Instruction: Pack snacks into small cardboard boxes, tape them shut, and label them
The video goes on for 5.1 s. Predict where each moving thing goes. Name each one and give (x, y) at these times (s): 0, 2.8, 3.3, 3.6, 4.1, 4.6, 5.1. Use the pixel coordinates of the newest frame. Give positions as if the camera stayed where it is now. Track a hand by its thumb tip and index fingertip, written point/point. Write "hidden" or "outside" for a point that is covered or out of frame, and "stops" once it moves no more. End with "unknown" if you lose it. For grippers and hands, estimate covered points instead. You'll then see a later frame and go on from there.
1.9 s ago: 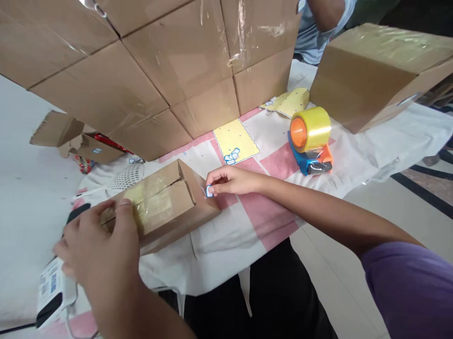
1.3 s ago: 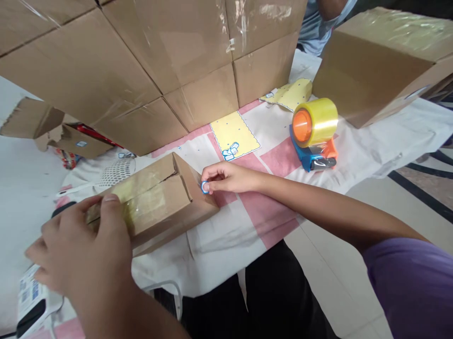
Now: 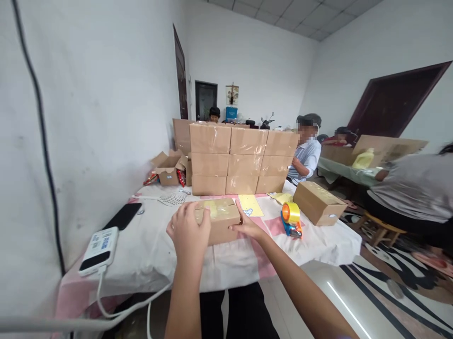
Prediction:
taped cardboard box: (216, 220) hidden (317, 203) (315, 201) (311, 199) stops
taped cardboard box: (319, 202) (319, 202) (292, 180) stops
small cardboard box with flaps: (168, 169) (168, 169) (168, 169) (168, 169) (168, 169) (168, 166) (164, 181)
left hand: (203, 209)/(199, 204) (219, 228)/(213, 225) (218, 227)/(213, 226) (207, 226)/(205, 231) (169, 175)/(165, 174) (164, 161)/(162, 163) (132, 186)/(129, 191)

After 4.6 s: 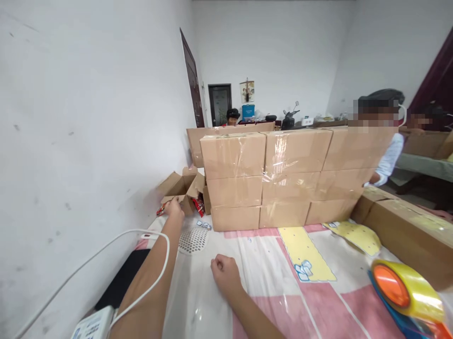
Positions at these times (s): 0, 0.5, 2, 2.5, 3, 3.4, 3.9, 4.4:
small cardboard box with flaps: (181, 193) (170, 234) (226, 241) (229, 247) (223, 258) (219, 266) (253, 300) (253, 300)
red and clear snack packet: (162, 208) hidden (162, 199) (190, 218) (224, 230) (236, 245) (254, 286) (252, 282)
left hand: (175, 190)/(174, 191) (111, 268)/(111, 272) (153, 196)/(151, 196) (145, 232)/(127, 230) (198, 236)/(191, 210) (228, 256)/(227, 246) (190, 310)/(184, 281) (201, 295)/(182, 268)
right hand: (213, 261)/(217, 272) (210, 282)/(227, 232) (249, 241)/(248, 226) (252, 249)/(253, 225) (252, 254)/(250, 232) (245, 260)/(249, 230) (301, 320)/(297, 276) (297, 302)/(292, 275)

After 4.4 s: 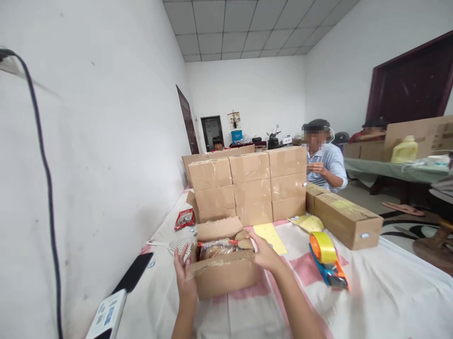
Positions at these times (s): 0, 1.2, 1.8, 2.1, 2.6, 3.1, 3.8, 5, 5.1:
small cardboard box with flaps: (223, 262) (223, 248) (227, 251) (227, 251) (225, 255) stops
tape dispenser with yellow roll: (326, 259) (326, 259) (326, 259) (324, 250) (326, 250) (324, 250) (320, 248) (294, 250) (291, 250)
left hand: (187, 257)/(176, 246) (202, 241)/(199, 224) (237, 241)/(236, 239) (246, 255)/(235, 240) (241, 261)/(235, 245) (287, 315)/(287, 306) outside/(318, 331) (293, 307)/(299, 300) (281, 284)/(281, 272)
right hand: (246, 253)/(244, 240) (245, 239)/(240, 222) (268, 227)/(267, 221) (310, 235)/(318, 229) (310, 243)/(328, 236) (311, 243)/(326, 237) (313, 245)/(325, 242) unknown

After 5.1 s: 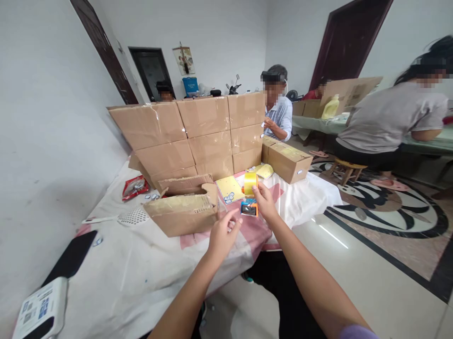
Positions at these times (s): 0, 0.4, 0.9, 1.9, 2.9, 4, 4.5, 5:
tape dispenser with yellow roll: (250, 194) (236, 205) (228, 204) (251, 193) hidden (255, 194) (257, 195) (265, 194)
strip of clear tape: hidden hidden hidden (245, 224) (248, 228) (249, 228) (248, 229) (228, 223)
left hand: (241, 220)/(241, 212) (235, 216)/(236, 220) (231, 213)/(228, 221) (253, 234)/(249, 233) (253, 238)/(247, 237) (254, 237)/(249, 235) (249, 239)/(245, 237) (226, 221)/(229, 221)
right hand: (252, 187)/(250, 191) (237, 198)/(238, 203) (234, 194)/(236, 204) (260, 182)/(259, 191) unknown

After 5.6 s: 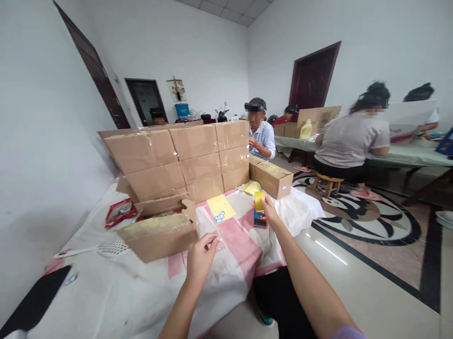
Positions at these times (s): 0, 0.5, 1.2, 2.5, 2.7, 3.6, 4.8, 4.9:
small cardboard box with flaps: (161, 232) (161, 232) (163, 227) (170, 236) (174, 241) (178, 243) stops
strip of clear tape: (219, 241) (207, 231) (210, 221) (195, 219) (205, 215) (210, 209) (211, 210) (207, 211)
left hand: (218, 239)/(219, 239) (203, 236)/(203, 234) (177, 226)/(173, 213) (182, 232)/(177, 230) (191, 239)/(188, 235) (150, 237)/(136, 225) (195, 244)/(186, 226) (195, 243)/(187, 226)
right hand: (261, 196)/(260, 198) (218, 221)/(217, 217) (212, 225)/(212, 228) (197, 218)/(202, 210) (206, 212)/(212, 206) (208, 211)/(215, 200) (210, 207)/(212, 207) (209, 209)/(209, 211)

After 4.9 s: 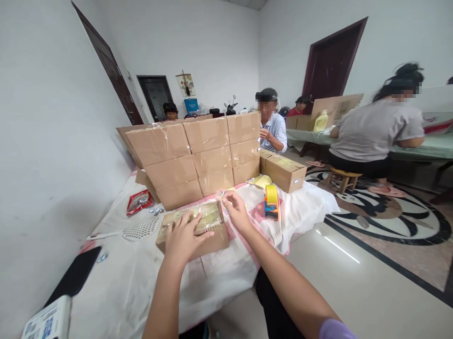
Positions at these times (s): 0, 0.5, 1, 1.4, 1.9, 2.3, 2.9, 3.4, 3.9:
strip of clear tape: (222, 201) (209, 214) (205, 221) (196, 215) (186, 210) (182, 212) (177, 219) (177, 221) (176, 223)
left hand: (210, 230)/(202, 215) (204, 217)/(203, 213) (205, 224)/(204, 228) (187, 229)/(187, 232) (180, 224)/(181, 213) (193, 222)/(189, 214) (196, 224)/(198, 216) (196, 224)/(197, 214) (197, 226)/(198, 218)
right hand: (223, 199)/(224, 201) (212, 211)/(214, 211) (208, 216)/(208, 219) (211, 204)/(209, 203) (187, 206)/(188, 187) (176, 205)/(181, 206) (171, 224)/(168, 219) (165, 220)/(169, 213) (166, 229)/(167, 222)

